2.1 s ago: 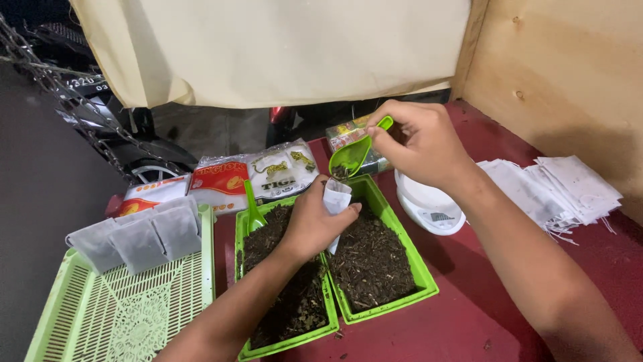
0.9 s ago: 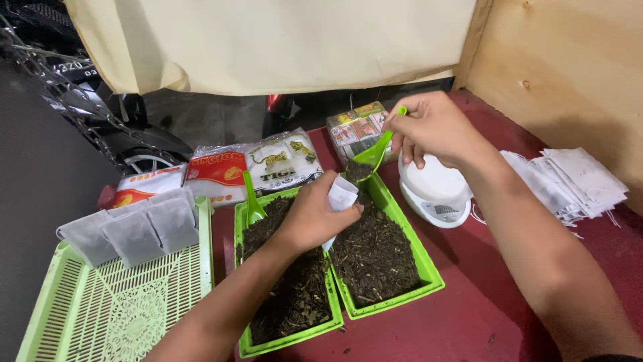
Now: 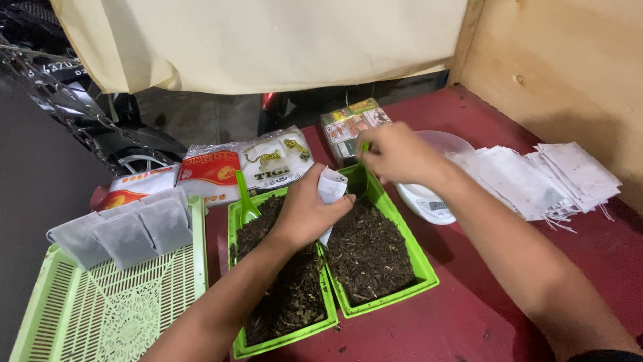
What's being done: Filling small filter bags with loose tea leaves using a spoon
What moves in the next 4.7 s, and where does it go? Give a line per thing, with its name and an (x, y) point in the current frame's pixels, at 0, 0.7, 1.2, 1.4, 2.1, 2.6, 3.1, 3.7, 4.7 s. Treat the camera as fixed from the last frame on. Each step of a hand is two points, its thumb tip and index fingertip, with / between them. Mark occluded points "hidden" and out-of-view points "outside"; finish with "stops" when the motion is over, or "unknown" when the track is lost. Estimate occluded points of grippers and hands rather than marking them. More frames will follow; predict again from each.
green plastic spoon: (363, 173) (369, 151) (349, 149) (348, 138) (350, 195) (365, 150) (345, 136) (350, 199) (355, 141)
right hand: (363, 155)/(355, 150) (376, 126)/(372, 130) (365, 135)/(353, 137) (362, 129)/(350, 126) (352, 173)/(344, 177) (380, 125)/(373, 128) (366, 120)/(352, 121) (350, 181)/(347, 176) (374, 115)/(366, 117)

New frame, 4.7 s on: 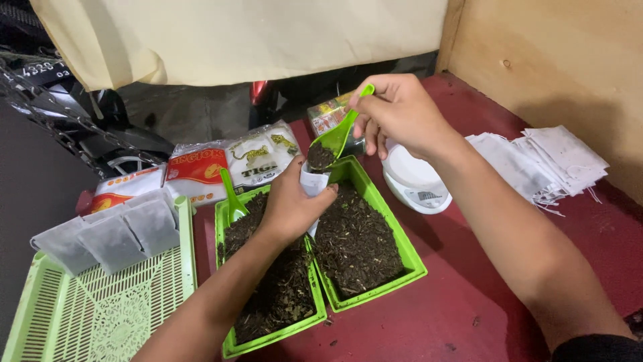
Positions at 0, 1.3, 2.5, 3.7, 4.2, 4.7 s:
green plastic spoon: (339, 134) (337, 199) (335, 123) (346, 157) (333, 133) (338, 158)
right hand: (356, 106)/(348, 109) (329, 176)/(329, 178) (348, 98)/(348, 107) (354, 131)/(345, 134) (344, 111)/(334, 119) (340, 142)/(333, 132)

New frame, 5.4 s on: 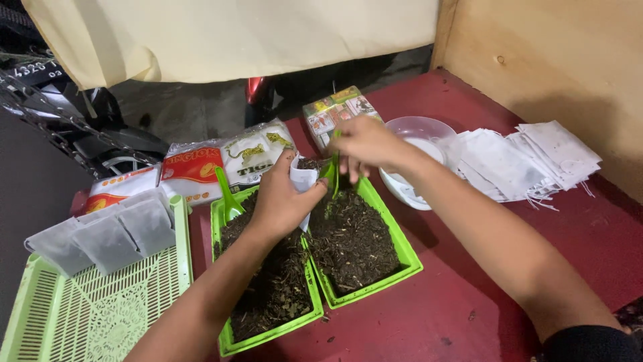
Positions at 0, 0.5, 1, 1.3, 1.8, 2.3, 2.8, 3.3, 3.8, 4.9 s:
green plastic spoon: (332, 170) (335, 133) (342, 130) (345, 186) (347, 208) stops
white drawstring filter bag: (303, 186) (308, 192) (302, 187) (299, 193) (302, 192) (314, 189) (334, 175) (352, 185) (341, 191) (328, 210)
left hand: (327, 187)/(311, 174) (331, 191)/(318, 177) (327, 187)/(315, 170) (314, 182)/(309, 167) (299, 163)/(301, 155) (289, 152)/(298, 151) (306, 171)/(311, 167) (313, 183)/(314, 186) (312, 197)/(309, 192) (306, 201)/(303, 201)
right hand: (333, 144)/(329, 148) (337, 109)/(330, 111) (343, 102)/(344, 108) (337, 160)/(335, 163) (349, 173)/(351, 168) (315, 172)/(316, 170) (341, 159)/(341, 159) (355, 172)/(359, 171) (347, 165)/(342, 167) (350, 192)/(349, 190)

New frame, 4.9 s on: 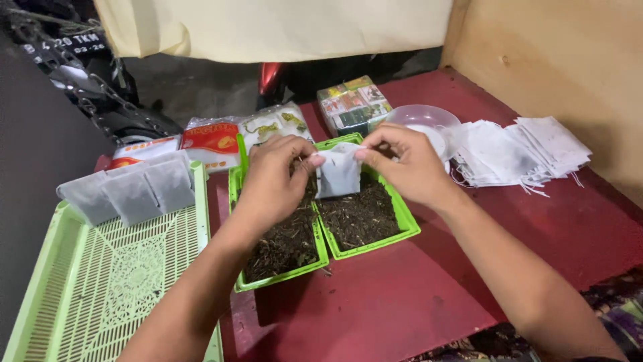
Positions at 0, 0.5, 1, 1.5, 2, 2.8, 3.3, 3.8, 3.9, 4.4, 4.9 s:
white drawstring filter bag: (338, 170) (335, 169) (337, 175) (336, 168) (340, 173) (351, 206) (349, 191) (350, 192) (351, 194) (354, 193) (353, 177)
left hand: (320, 159)/(316, 160) (323, 162)/(322, 165) (323, 163)/(323, 163) (319, 164)/(321, 168) (359, 197)/(351, 175) (361, 211)/(366, 202) (355, 191)/(350, 198) (362, 198)/(355, 200) (361, 200)/(354, 201) (364, 196)/(351, 203) (361, 196)/(348, 180)
right hand: (358, 156)/(358, 154) (353, 161)/(351, 161) (359, 158)/(357, 160) (364, 158)/(356, 161) (361, 158)/(357, 159) (347, 183)/(356, 193) (344, 180)/(349, 182) (348, 174)/(355, 180) (349, 173)/(356, 180) (352, 172)/(361, 181) (364, 156)/(365, 155)

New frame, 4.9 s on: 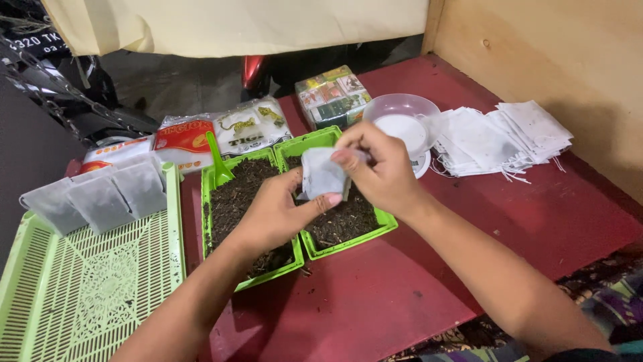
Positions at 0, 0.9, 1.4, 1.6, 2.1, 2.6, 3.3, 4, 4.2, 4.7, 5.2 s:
white drawstring filter bag: (325, 174) (304, 145) (305, 151) (305, 158) (318, 160) (326, 163) (327, 157) (323, 162) (321, 164) stops
left hand: (336, 193)/(324, 176) (313, 165)/(307, 141) (282, 141)/(275, 146) (288, 146)/(283, 148) (292, 149)/(291, 151) (276, 155)/(268, 179) (275, 157)/(260, 174) (271, 183)/(281, 142) (293, 184)/(292, 157) (295, 180)/(293, 178) (286, 181)/(290, 178)
right hand: (334, 152)/(336, 150) (323, 160)/(325, 156) (322, 162)/(324, 161) (323, 159)/(321, 153) (339, 137)/(335, 135) (334, 143)/(330, 138) (339, 138)/(336, 136) (335, 145)/(330, 140) stops

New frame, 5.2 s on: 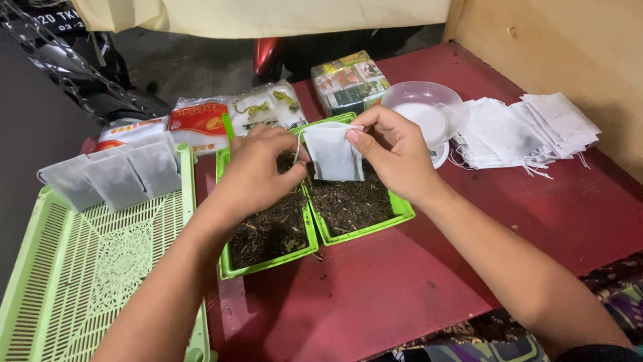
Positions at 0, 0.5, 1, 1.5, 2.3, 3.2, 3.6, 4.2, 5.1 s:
white drawstring filter bag: (334, 152) (331, 163) (330, 161) (331, 154) (334, 183) (365, 150) (349, 170) (337, 156) (348, 141)
left hand: (302, 166)/(306, 164) (296, 162)/(300, 159) (307, 153)/(303, 152) (301, 137)/(295, 149) (328, 148)/(328, 161) (298, 132)/(297, 139) (345, 176)/(341, 167) (314, 149)/(313, 146) (324, 127)/(324, 128)
right hand: (351, 130)/(346, 127) (346, 134)/(342, 130) (345, 137)/(342, 133) (351, 127)/(347, 126) (327, 167)/(331, 159) (345, 137)/(355, 135) (331, 161)/(339, 157) (346, 133)/(347, 133) (379, 109)/(379, 104)

